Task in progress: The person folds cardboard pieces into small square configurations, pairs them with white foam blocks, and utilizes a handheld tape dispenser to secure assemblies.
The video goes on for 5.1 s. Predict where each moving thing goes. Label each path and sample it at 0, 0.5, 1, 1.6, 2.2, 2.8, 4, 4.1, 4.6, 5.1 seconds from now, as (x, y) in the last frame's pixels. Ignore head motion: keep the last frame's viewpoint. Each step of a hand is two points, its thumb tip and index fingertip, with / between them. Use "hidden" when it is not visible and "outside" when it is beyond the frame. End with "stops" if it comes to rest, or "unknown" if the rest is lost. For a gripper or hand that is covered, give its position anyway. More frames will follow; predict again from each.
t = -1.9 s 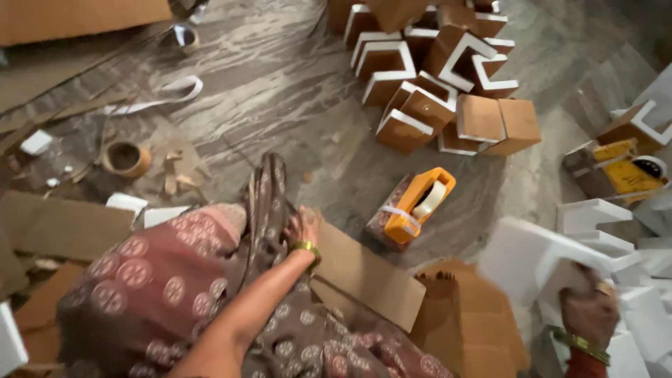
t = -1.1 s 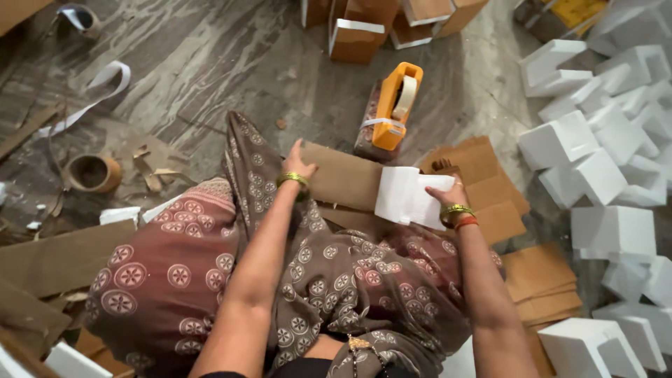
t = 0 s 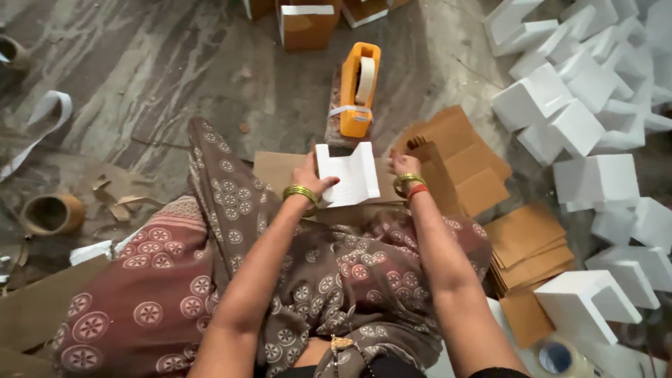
white U-shaped foam block: (348, 175) (354, 174) (348, 169) (343, 171) (347, 172) (351, 170) (335, 156) (334, 155) (332, 176) (343, 181)
tan cardboard strip: (320, 176) (333, 175) (345, 183) (341, 206) (344, 208) (348, 209) hidden hidden hidden hidden
orange-brown creased cardboard piece: (436, 181) (436, 181) (436, 181) (436, 181) (436, 181) (431, 176) (367, 170) (370, 161) (363, 155) (356, 162)
left hand: (340, 180)/(316, 147) (343, 182)/(319, 136) (343, 178)/(314, 156) (316, 192)/(329, 152) (325, 201)/(354, 153) (329, 201)/(354, 156) (335, 180)/(348, 158) (333, 183)/(346, 154) (330, 189)/(333, 146) (339, 193)/(346, 159)
right hand: (389, 145)/(387, 157) (402, 182)/(417, 184) (360, 186)/(379, 171) (364, 158)/(355, 145) (355, 179)/(355, 181) (433, 187)/(436, 191) (381, 176)/(384, 164) (382, 169)/(385, 159) (377, 162)/(384, 154) (362, 173)/(365, 167)

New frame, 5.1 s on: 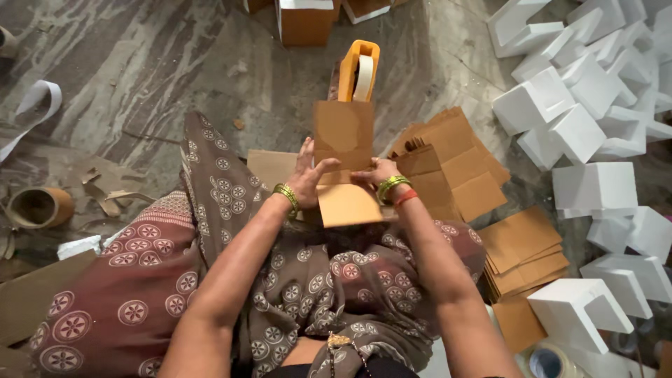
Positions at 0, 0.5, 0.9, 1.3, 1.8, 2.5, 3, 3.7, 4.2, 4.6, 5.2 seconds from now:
tan cardboard strip: hidden (343, 214) (341, 212) (342, 213) (339, 213) (330, 218) (328, 224) (326, 229) (326, 231) stops
orange-brown creased cardboard piece: (345, 168) (346, 172) (344, 172) (346, 173) (345, 177) (340, 183) (336, 179) (330, 173) (331, 177) (335, 180) (335, 181)
left hand: (328, 196)/(336, 161) (323, 206)/(331, 161) (326, 203)/(339, 155) (327, 211)/(343, 147) (320, 173)/(333, 148) (337, 189)/(336, 157) (324, 160)/(339, 150) (326, 166)/(338, 150) (325, 162)/(339, 152) (326, 163)/(340, 155) (327, 168)/(341, 157)
right hand: (353, 175)/(355, 169) (353, 170)/(345, 172) (348, 177)/(348, 176) (349, 174)/(352, 170) (370, 169)/(368, 167) (347, 204)/(346, 200) (351, 202)/(344, 194) (369, 138)/(366, 140) (351, 186)/(352, 188) (361, 168)/(361, 162) (354, 133)/(354, 139)

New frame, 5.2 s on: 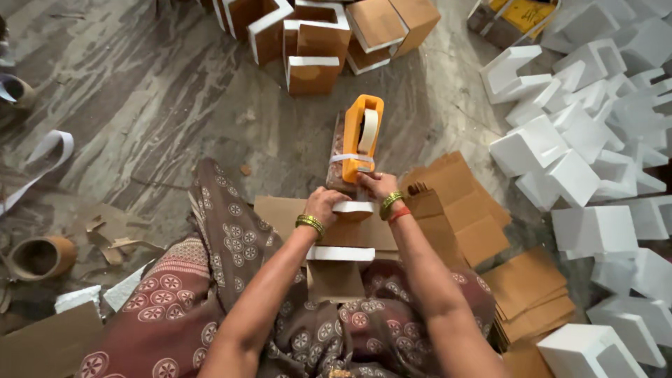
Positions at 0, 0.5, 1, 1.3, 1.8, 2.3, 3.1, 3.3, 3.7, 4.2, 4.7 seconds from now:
white U-shaped foam block: (344, 230) (352, 234) (356, 231) (357, 232) (358, 231) (360, 234) (359, 232) (361, 233) (356, 235) (363, 230) (354, 235)
tan cardboard strip: (336, 279) (334, 283) (336, 280) (335, 279) (337, 277) (337, 281) (336, 281) (339, 279) (337, 277) (345, 260) (371, 261)
orange-brown creased cardboard piece: (346, 231) (352, 235) (357, 230) (352, 232) (354, 233) (352, 231) (359, 231) (360, 232) (357, 232) (365, 226) (347, 239)
left hand: (335, 211)/(348, 201) (337, 212)/(343, 196) (351, 212)/(352, 196) (348, 209)/(353, 198) (349, 217)/(357, 197) (352, 216)/(350, 201) (338, 214)/(336, 193) (336, 220)/(348, 196) (332, 224)/(336, 204) (363, 236)/(327, 215) (336, 229)/(339, 196)
right hand: (360, 175)/(360, 180) (369, 200)/(376, 196) (365, 170)/(363, 176) (354, 226)/(351, 228) (350, 224)/(353, 217) (356, 229)/(358, 232) (361, 206)/(355, 199) (351, 205)/(351, 202) (370, 224)/(364, 206) (380, 209)/(385, 203) (391, 233)/(390, 228)

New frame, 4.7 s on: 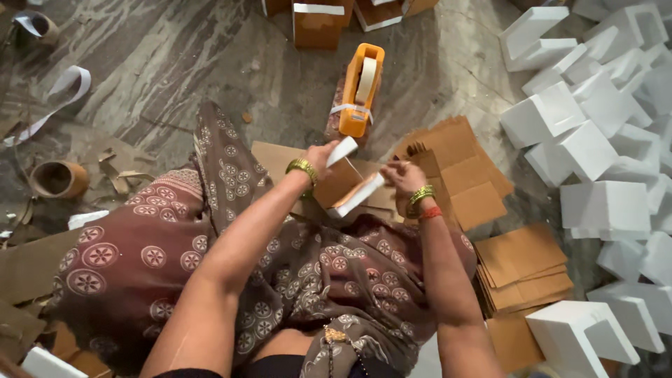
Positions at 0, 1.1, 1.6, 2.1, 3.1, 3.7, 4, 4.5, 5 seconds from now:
white U-shaped foam block: (346, 178) (343, 172) (332, 173) (333, 170) (334, 175) (335, 174) (340, 171) (353, 175) (355, 171)
tan cardboard strip: (360, 205) (340, 206) (321, 204) (320, 203) (325, 207) (327, 209) (330, 204) (343, 209) (343, 205)
orange-brown creased cardboard piece: (339, 182) (342, 173) (332, 172) (332, 169) (336, 174) (333, 173) (338, 171) (353, 174) (352, 169)
left hand: (329, 171)/(336, 139) (337, 154)/(341, 137) (331, 152)/(341, 137) (330, 151)/(343, 138) (325, 152)/(339, 139) (327, 155)/(341, 141) (329, 153)/(339, 138) (354, 157)/(357, 142) (350, 150)/(354, 137)
right hand: (381, 175)/(381, 173) (353, 161)/(359, 137) (354, 166)/(356, 145) (361, 102)/(366, 112) (366, 162)/(368, 153) (358, 123)/(358, 127) (353, 146)/(351, 149) (366, 103)/(372, 116) (352, 164)/(350, 167)

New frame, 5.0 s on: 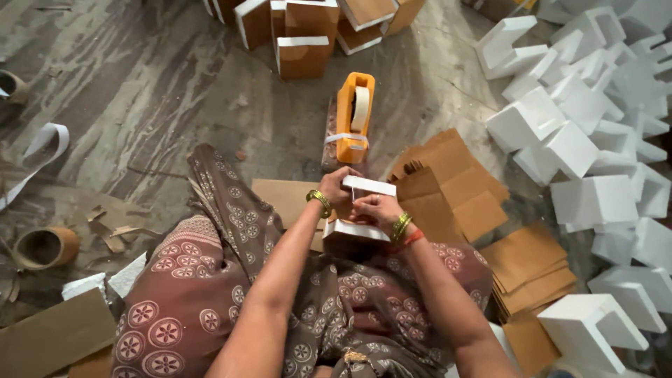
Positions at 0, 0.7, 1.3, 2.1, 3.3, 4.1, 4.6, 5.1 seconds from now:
white U-shaped foam block: (362, 209) (361, 209) (358, 215) (361, 217) (358, 189) (367, 194) (366, 195) (363, 210)
tan cardboard strip: (355, 246) (354, 246) (356, 252) (357, 253) (339, 208) (340, 211) (367, 172) (363, 188)
orange-brown creased cardboard piece: (359, 207) (352, 209) (356, 215) (361, 214) (360, 212) (365, 194) (364, 202) (362, 221)
left hand: (355, 188)/(357, 174) (351, 195)/(352, 181) (344, 198)/(351, 184) (340, 202)/(340, 183) (347, 180)/(348, 169) (352, 186)/(352, 173) (352, 189)/(349, 173) (351, 203)/(351, 187)
right hand: (359, 202)/(357, 206) (352, 206)/(355, 196) (352, 159)/(354, 167) (370, 207)/(364, 184) (370, 184)/(366, 186) (366, 188)/(362, 193) (370, 201)/(371, 199) (365, 159)/(365, 165)

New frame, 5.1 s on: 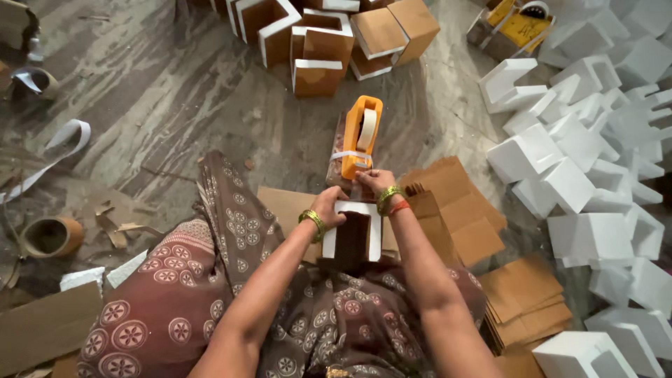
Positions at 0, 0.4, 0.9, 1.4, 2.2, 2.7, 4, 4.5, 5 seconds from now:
white U-shaped foam block: (354, 223) (354, 225) (357, 241) (358, 233) (357, 291) hidden hidden hidden hidden
tan cardboard strip: (355, 201) (354, 205) (364, 219) (356, 208) (315, 291) hidden hidden hidden hidden
orange-brown creased cardboard piece: (353, 233) (353, 236) (357, 252) (364, 240) (365, 301) hidden hidden hidden hidden
stack of tan cardboard strips: (324, 219) (324, 219) (324, 219) (324, 219) (324, 219) (324, 219) (324, 219) (358, 254) (347, 241)
left hand: (343, 214)/(343, 199) (344, 219)/(345, 204) (346, 235)/(349, 219) (342, 229)/(339, 211) (331, 220)/(321, 196) (266, 212)/(261, 199) (341, 326)/(331, 295) (363, 287)/(358, 280) (358, 284)/(373, 270)
right hand: (359, 173)/(359, 179) (350, 180)/(351, 183) (361, 203)/(367, 199) (379, 196)/(387, 183) (340, 275)/(357, 256) (499, 67)/(534, 37) outside outside/(466, 374) (525, 340)/(531, 331)

